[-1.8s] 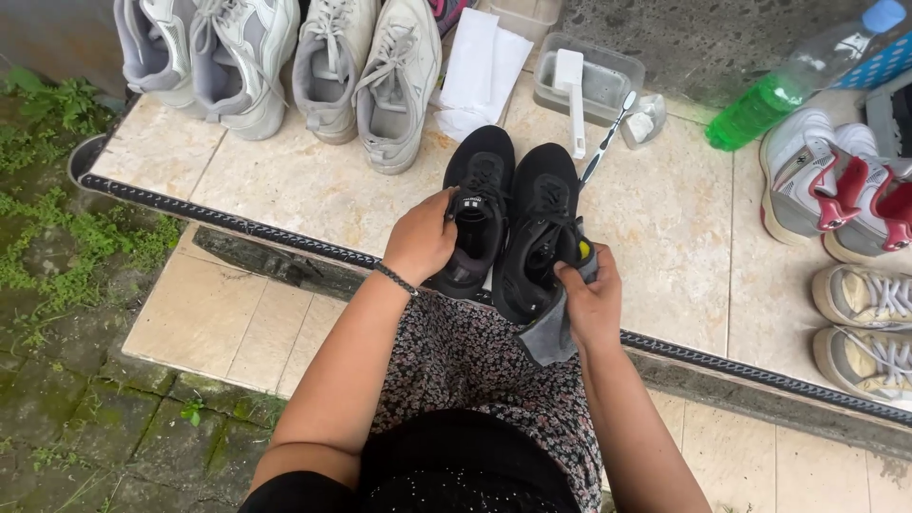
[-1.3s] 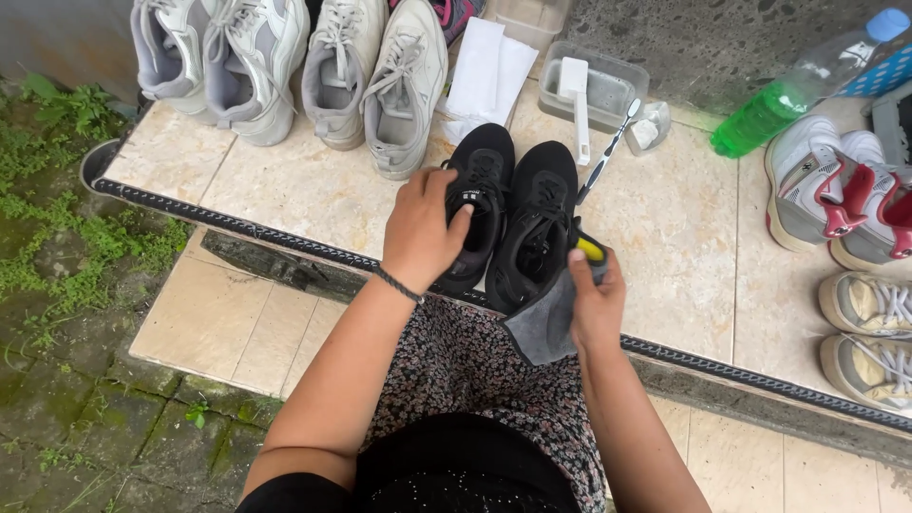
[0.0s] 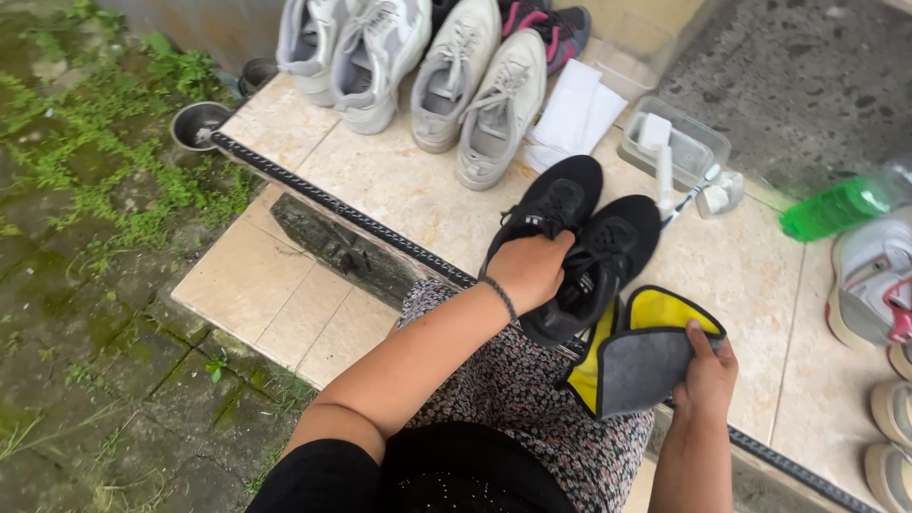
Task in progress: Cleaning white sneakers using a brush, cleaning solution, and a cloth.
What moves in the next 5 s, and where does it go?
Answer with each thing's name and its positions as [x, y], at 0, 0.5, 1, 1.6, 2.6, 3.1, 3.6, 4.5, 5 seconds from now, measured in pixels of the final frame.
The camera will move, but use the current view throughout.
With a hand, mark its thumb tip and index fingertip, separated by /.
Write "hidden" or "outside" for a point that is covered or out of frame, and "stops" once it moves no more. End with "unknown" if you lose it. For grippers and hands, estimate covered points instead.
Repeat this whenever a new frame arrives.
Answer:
black sneaker: [549, 211] [482, 198] [366, 103] [343, 89] [353, 88] [352, 89] [475, 138] stops
black sneaker: [596, 268] [545, 262] [447, 152] [416, 130] [431, 128] [428, 129] [496, 157] stops
grey and yellow cloth: [641, 353] [635, 352] [633, 352] [631, 352] [630, 353] [633, 350] [672, 317] [771, 346] [804, 400]
left hand: [559, 266]/[566, 238] [471, 277]/[488, 254] [379, 193]/[394, 165] [362, 167]/[370, 140] [391, 179]/[378, 116] [368, 168]/[362, 140] [657, 366]/[644, 256] [719, 373]/[755, 323] [749, 403]/[797, 381]
right hand: [692, 321]/[698, 319] [680, 318]/[683, 318] [681, 320]/[684, 321] [678, 320]/[682, 320] [679, 322]/[681, 321] [678, 307]/[682, 306] [716, 295]/[725, 287] [776, 342]/[790, 342] [797, 408]/[826, 402]

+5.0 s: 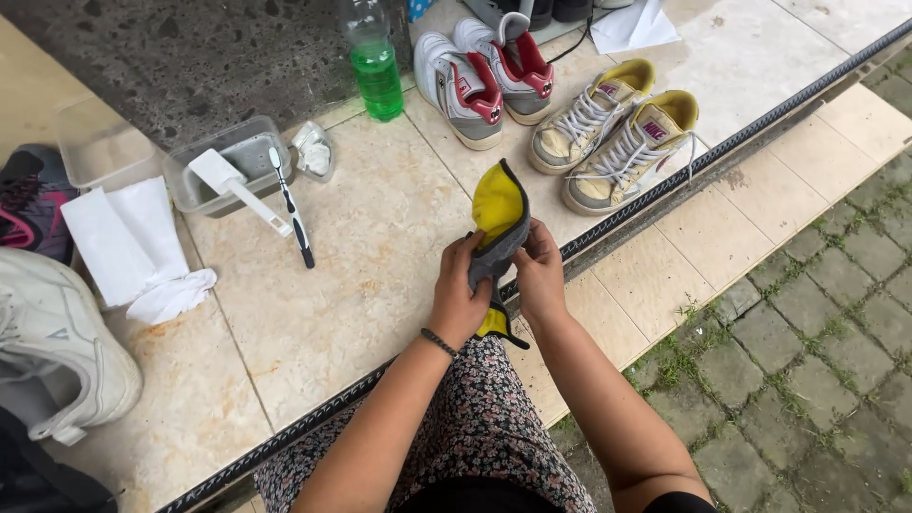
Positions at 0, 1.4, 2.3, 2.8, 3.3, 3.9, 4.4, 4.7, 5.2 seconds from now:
grey and yellow cloth: [499, 235] [541, 207] [520, 222] [425, 278] [173, 395] [192, 364] [257, 359] [251, 337] [220, 301]
cream sneaker with yellow lining: [631, 152] [629, 163] [594, 222] [504, 285] [309, 390] [309, 392] [308, 407] [277, 418] [222, 396]
cream sneaker with yellow lining: [593, 117] [599, 110] [586, 144] [524, 211] [333, 311] [302, 323] [343, 317] [326, 307] [290, 322]
left hand: [483, 276]/[481, 230] [531, 245]/[526, 218] [509, 256]/[504, 229] [409, 324]/[409, 304] [207, 430]/[178, 427] [222, 413]/[200, 398] [321, 421]/[270, 387] [275, 406]/[252, 366] [247, 358]/[208, 337]
right hand: [505, 242]/[507, 222] [611, 109]/[637, 79] [587, 174]/[617, 147] [525, 233]/[557, 212] [344, 340]/[375, 306] [365, 328]/[351, 303] [374, 300]/[364, 277] [370, 294]/[368, 270] [345, 312]/[352, 283]

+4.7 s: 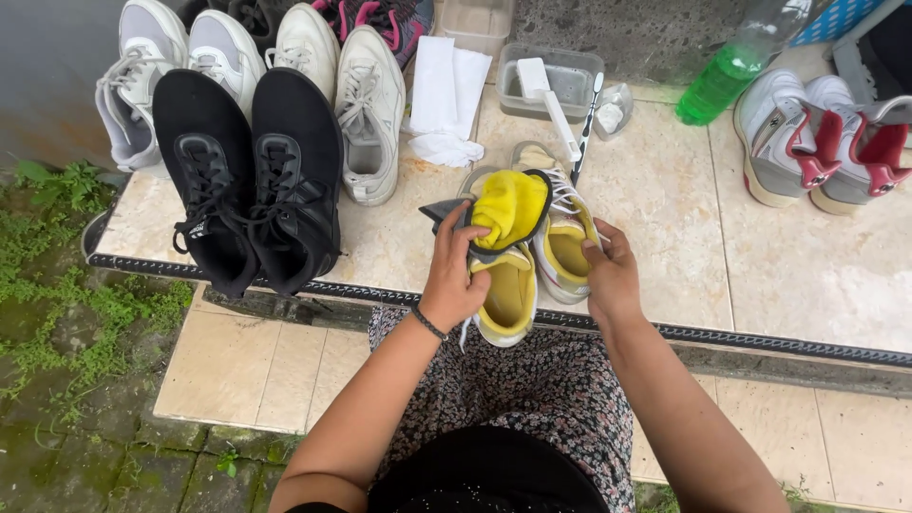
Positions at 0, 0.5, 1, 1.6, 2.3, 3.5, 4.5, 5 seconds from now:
grey and yellow cloth: [502, 209] [495, 168] [454, 142] [433, 104] [644, 206] [689, 210] stops
cream sneaker with yellow lining: [502, 278] [488, 234] [480, 217] [480, 217] [480, 217] [468, 193] [459, 215] [459, 215]
cream sneaker with yellow lining: [560, 228] [550, 218] [552, 200] [552, 200] [552, 200] [552, 200] [548, 206] [552, 216]
left hand: [474, 271]/[486, 231] [473, 223]/[464, 188] [431, 182]/[425, 185] [396, 105]/[392, 107] [593, 195]/[584, 168] [490, 259]/[502, 241] [543, 285]/[551, 261] [553, 261]/[565, 246]
right hand: [585, 244]/[593, 225] [561, 243]/[576, 225] [576, 248]/[596, 208] [501, 261]/[510, 218] [641, 223]/[617, 182] [658, 235]/[675, 212] [569, 282]/[586, 238] [573, 292]/[589, 252]

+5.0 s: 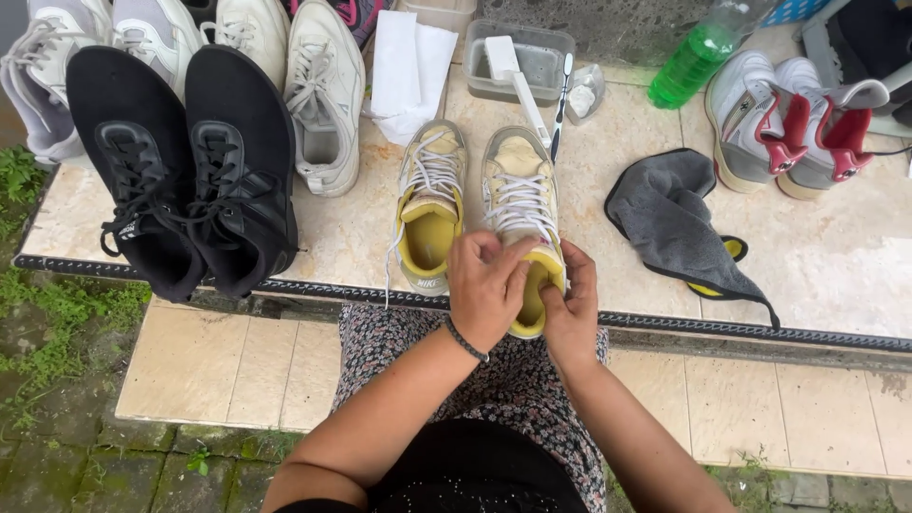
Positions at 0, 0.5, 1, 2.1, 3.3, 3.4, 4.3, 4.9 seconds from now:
cream sneaker with yellow lining: [522, 217] [523, 220] [508, 211] [476, 213] [474, 215] [478, 216] [496, 223] [498, 216]
white scrub brush: [516, 84] [516, 84] [516, 84] [507, 70] [536, 7] [528, 53] outside outside
left hand: [527, 256]/[539, 240] [546, 324]/[533, 290] [503, 220]/[521, 223] [509, 211]/[519, 223] [512, 263]/[492, 238] stops
right hand: [548, 285]/[564, 244] [540, 295]/[558, 260] [531, 298]/[548, 253] [532, 109]/[530, 84] [566, 74]/[578, 47] [557, 94]/[565, 74] [602, 44]/[616, 3] [588, 56]/[607, 16]

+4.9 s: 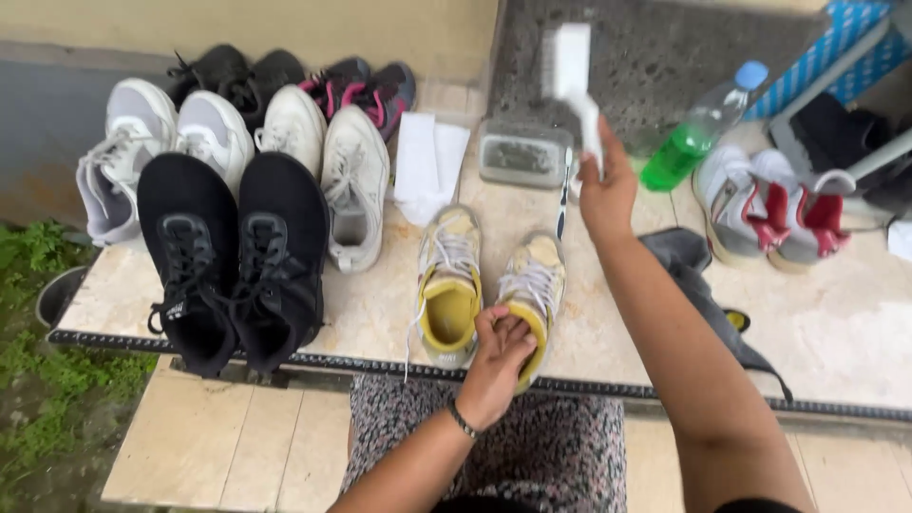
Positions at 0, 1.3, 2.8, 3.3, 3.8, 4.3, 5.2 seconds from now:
cream sneaker with yellow lining: [527, 302] [538, 290] [467, 318] [455, 315] [450, 320] [458, 308] [491, 304]
white scrub brush: [579, 93] [637, 226] [577, 329] [577, 341] [588, 306] [586, 321] [663, 314]
left hand: [529, 339]/[510, 317] [533, 310]/[530, 315] [508, 368]/[515, 335] [489, 357]/[489, 342] [491, 351]/[490, 355] [475, 369]/[460, 395] [471, 360]/[470, 294]
right hand: [588, 154]/[602, 122] [659, 282]/[651, 244] [629, 393]/[621, 350] [634, 406]/[620, 361] [642, 354]/[631, 332] [641, 390]/[636, 347] [674, 358]/[663, 326]

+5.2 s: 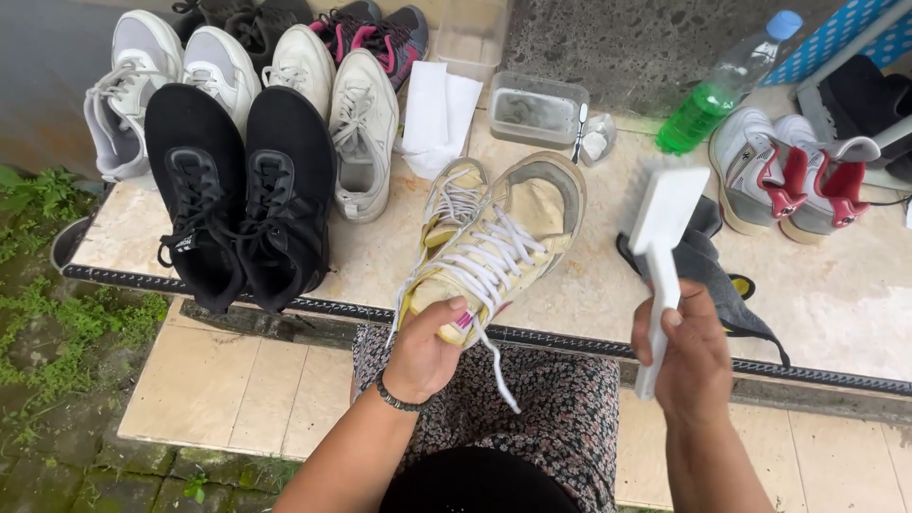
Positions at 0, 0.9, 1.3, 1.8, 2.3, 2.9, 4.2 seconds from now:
cream sneaker with yellow lining: [492, 249] [504, 258] [490, 245] [506, 239] [495, 218] [497, 225] [476, 251]
white scrub brush: [663, 249] [583, 281] [573, 280] [626, 235] [600, 254] [589, 268] [611, 268]
left hand: [469, 302]/[471, 240] [451, 272]/[501, 251] [439, 273]/[484, 242] [422, 262]/[482, 231] [465, 290]/[482, 232] [461, 292]/[475, 230] [477, 312]/[489, 259]
right hand: [671, 308]/[663, 277] [613, 349]/[598, 314] [606, 342]/[593, 311] [645, 289]/[639, 263] [618, 312]/[617, 263] [606, 334]/[599, 286] [630, 336]/[629, 288]

